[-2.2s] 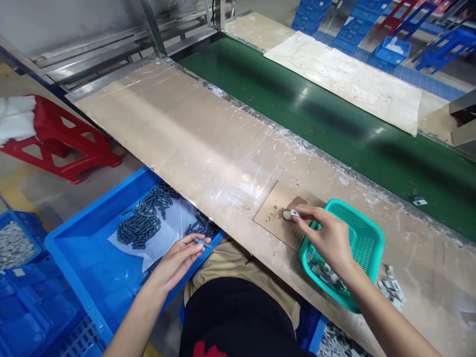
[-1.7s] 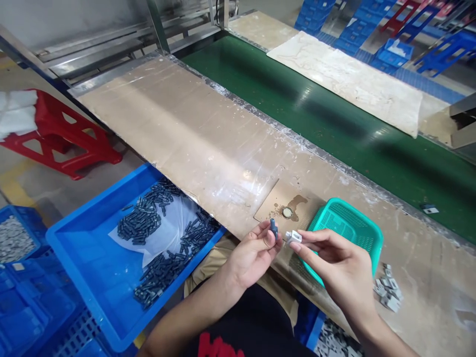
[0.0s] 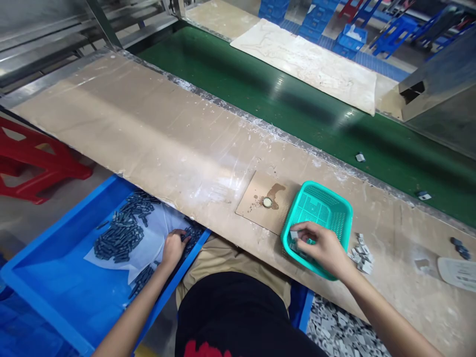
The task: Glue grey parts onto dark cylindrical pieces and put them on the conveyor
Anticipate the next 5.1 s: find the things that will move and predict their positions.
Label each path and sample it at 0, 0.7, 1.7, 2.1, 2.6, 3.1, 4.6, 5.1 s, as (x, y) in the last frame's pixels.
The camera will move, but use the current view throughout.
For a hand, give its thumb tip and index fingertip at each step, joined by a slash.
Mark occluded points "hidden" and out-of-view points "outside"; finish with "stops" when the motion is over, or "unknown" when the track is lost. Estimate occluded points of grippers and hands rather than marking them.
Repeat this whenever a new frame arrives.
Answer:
small grey part: (295, 236) (265, 203) (247, 234) (242, 230) (357, 153) stops
dark cylindrical piece: hidden (178, 244) (251, 228) (252, 222) (353, 155) stops
small grey part: hidden hidden hidden hidden hidden (303, 242) (263, 200) (262, 200)
left hand: (192, 236)/(190, 235) (189, 246)/(188, 243) (261, 234)/(254, 220) (263, 228)/(258, 217) (161, 223)/(151, 215) (191, 238)/(192, 231) (200, 230)/(198, 228) (177, 235)/(178, 229)
right hand: (299, 238)/(294, 233) (273, 204)/(269, 195) (266, 237)/(263, 224) (259, 233)/(257, 214) (361, 147)/(367, 143) (302, 245)/(302, 244) (274, 201)/(272, 192) (273, 201)/(273, 193)

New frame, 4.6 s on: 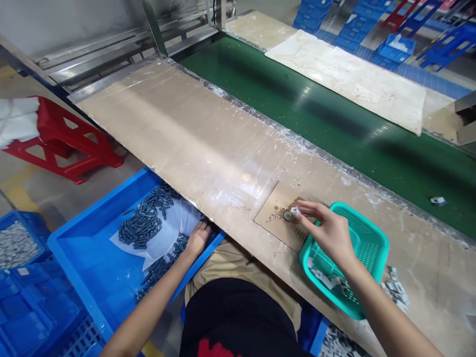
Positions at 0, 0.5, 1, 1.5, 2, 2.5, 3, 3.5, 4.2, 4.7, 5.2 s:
small grey part: (295, 212) (296, 213) hidden (311, 276) (310, 259) hidden (420, 182) (460, 206) stops
dark cylindrical piece: hidden (193, 233) (273, 233) (285, 244) (294, 238) (292, 214) (351, 212) (462, 209) stops
small grey part: hidden hidden hidden hidden hidden hidden (347, 252) (335, 238) (313, 212) (295, 213) (290, 213)
dark cylindrical piece: hidden hidden hidden hidden hidden hidden hidden hidden (194, 231) (211, 261) (236, 240)
left hand: (215, 229)/(213, 227) (195, 231)/(196, 226) (268, 229)/(265, 221) (275, 268)/(285, 277) (287, 269)/(276, 277) (286, 245)/(296, 260) (195, 218)/(190, 210) (208, 229)/(209, 228) (193, 226)/(197, 232) (214, 263)/(221, 254) (252, 243)/(251, 232)
right hand: (297, 213)/(296, 203) (297, 213)/(297, 205) (303, 243)/(305, 231) (306, 264)/(304, 249) (303, 254)/(299, 241) (303, 222)/(299, 213) (397, 185)/(391, 187) (346, 245)/(340, 244) (312, 214)/(306, 204) (298, 216)/(293, 209) (294, 218)/(293, 213)

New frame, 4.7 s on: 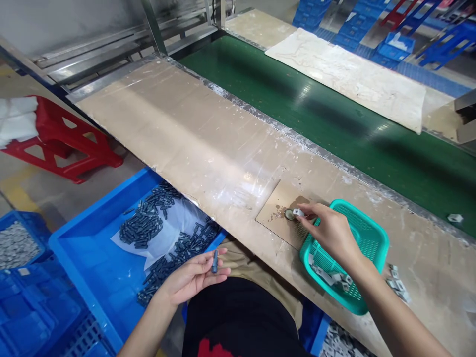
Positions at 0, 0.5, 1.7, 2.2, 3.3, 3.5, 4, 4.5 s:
small grey part: (297, 213) (293, 213) (396, 168) (459, 206) stops
dark cylindrical piece: (215, 261) (241, 239) (393, 163) (456, 209) stops
small grey part: hidden hidden hidden (314, 257) (293, 215) (292, 215) (304, 219) (308, 263)
dark cylindrical piece: hidden hidden hidden hidden (201, 246) (198, 239) (249, 246) (288, 250)
left hand: (217, 263)/(223, 254) (254, 243)/(252, 232) (188, 210)/(184, 201) (204, 245)/(207, 238) (199, 243)/(203, 232) (198, 241)/(201, 229) (253, 242)/(250, 233) (281, 256)/(289, 258)
right hand: (300, 215)/(294, 209) (295, 218)/(294, 213) (390, 164)/(389, 167) (311, 258)/(309, 258) (296, 217)/(290, 214) (295, 217)/(290, 214) (307, 222)/(303, 213) (305, 262)/(301, 258)

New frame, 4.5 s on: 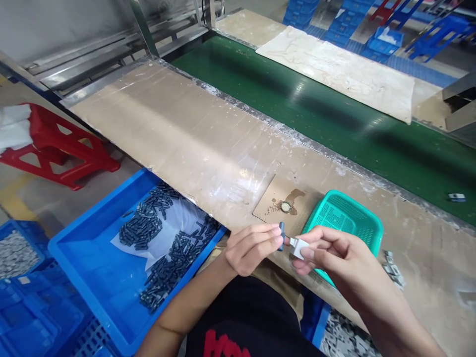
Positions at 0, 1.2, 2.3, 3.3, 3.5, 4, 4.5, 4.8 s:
small grey part: (300, 248) (287, 202) (399, 163) stops
dark cylindrical piece: (281, 236) (283, 192) (439, 188) stops
small grey part: hidden hidden hidden (310, 206) (292, 202) (292, 205) (286, 231) (282, 223)
dark cylindrical piece: hidden hidden hidden (201, 226) (213, 225) (242, 226) (279, 229) (278, 223)
left hand: (276, 244)/(284, 245) (281, 218)/(284, 189) (193, 224)/(183, 213) (195, 235)/(189, 232) (211, 236)/(210, 230) (247, 229)/(248, 221) (282, 232)/(281, 224) (285, 226)/(283, 216)
right hand: (299, 248)/(296, 245) (287, 203)/(286, 200) (383, 168)/(395, 167) (307, 213)/(306, 207) (294, 207)/(289, 203) (294, 209)/(292, 203) (290, 240)/(287, 231) (283, 229)/(280, 224)

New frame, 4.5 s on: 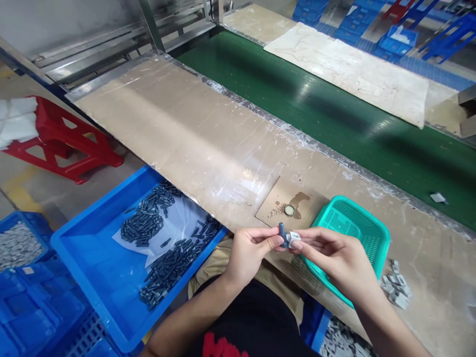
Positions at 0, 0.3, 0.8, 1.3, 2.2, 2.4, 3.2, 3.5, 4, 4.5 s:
small grey part: (293, 239) (289, 231) (460, 199) stops
dark cylindrical piece: (283, 235) (282, 228) outside stops
small grey part: hidden hidden hidden (366, 259) (302, 207) (298, 206) hidden hidden (418, 169) (473, 200)
dark cylindrical piece: hidden hidden hidden hidden (209, 244) (223, 251) hidden hidden (430, 168) (467, 197)
left hand: (286, 237)/(285, 229) (289, 231)/(287, 220) (182, 221)/(175, 212) (193, 250)/(196, 245) (211, 246)/(210, 239) (222, 252)/(226, 248) (293, 240)/(283, 236) (292, 232)/(287, 233) (186, 210)/(181, 203) (201, 246)/(201, 237)
right hand: (295, 246)/(291, 237) (287, 234)/(283, 229) (406, 182)/(398, 181) (340, 264)/(331, 266) (295, 211)/(287, 208) (294, 211)/(287, 209) (292, 245)/(290, 235) (290, 237)/(287, 230) (401, 161)/(391, 165) unknown

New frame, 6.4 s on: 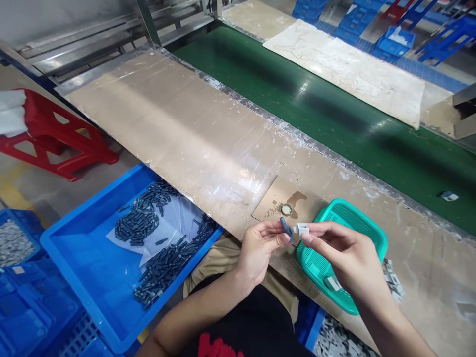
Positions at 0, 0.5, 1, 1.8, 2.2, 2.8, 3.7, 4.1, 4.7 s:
small grey part: (302, 230) (292, 231) (453, 194) stops
dark cylindrical piece: (286, 230) (285, 227) (462, 192) stops
small grey part: hidden hidden hidden (338, 254) (331, 225) (294, 209) (300, 232) (297, 234) (375, 180)
dark cylindrical piece: hidden hidden hidden hidden (172, 237) (202, 238) (287, 229) (290, 230) (373, 172)
left hand: (294, 236)/(284, 225) (296, 233)/(285, 229) (172, 214)/(164, 207) (183, 251)/(183, 244) (177, 240)/(175, 238) (203, 243)/(201, 237) (293, 236)/(288, 229) (294, 239)/(293, 234) (229, 188)/(226, 181)
right hand: (302, 237)/(300, 230) (292, 236)/(290, 229) unknown

